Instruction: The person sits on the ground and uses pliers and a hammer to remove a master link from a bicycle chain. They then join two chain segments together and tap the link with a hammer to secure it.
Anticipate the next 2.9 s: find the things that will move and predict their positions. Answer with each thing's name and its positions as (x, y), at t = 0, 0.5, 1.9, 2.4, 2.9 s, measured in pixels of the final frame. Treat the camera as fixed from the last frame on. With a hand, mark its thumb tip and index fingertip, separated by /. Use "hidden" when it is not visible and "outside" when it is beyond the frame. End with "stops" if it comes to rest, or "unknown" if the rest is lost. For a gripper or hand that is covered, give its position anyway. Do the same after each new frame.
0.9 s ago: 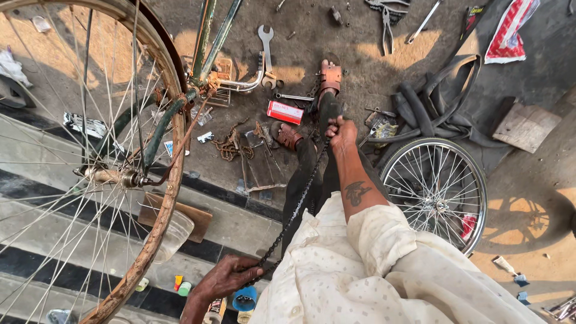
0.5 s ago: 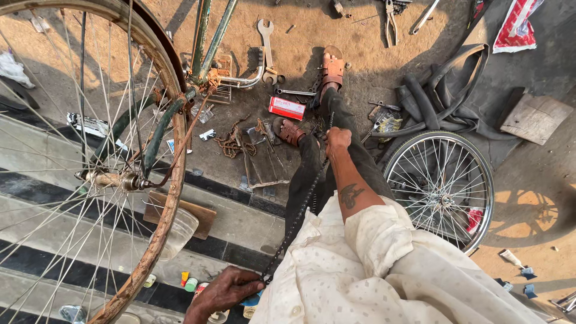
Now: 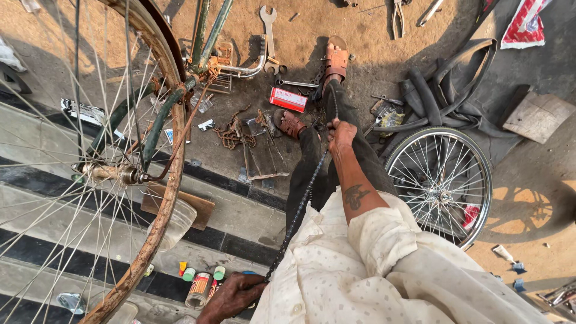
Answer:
black bicycle chain: (304, 199) (303, 143) (298, 68) (293, 34) (293, 6)
left hand: (266, 287)/(268, 287) (270, 244)/(269, 249) (298, 191)/(298, 195) (295, 169)/(296, 173) (293, 150)/(295, 155)
right hand: (335, 114)/(334, 116) (345, 37)/(340, 35) outside outside outside

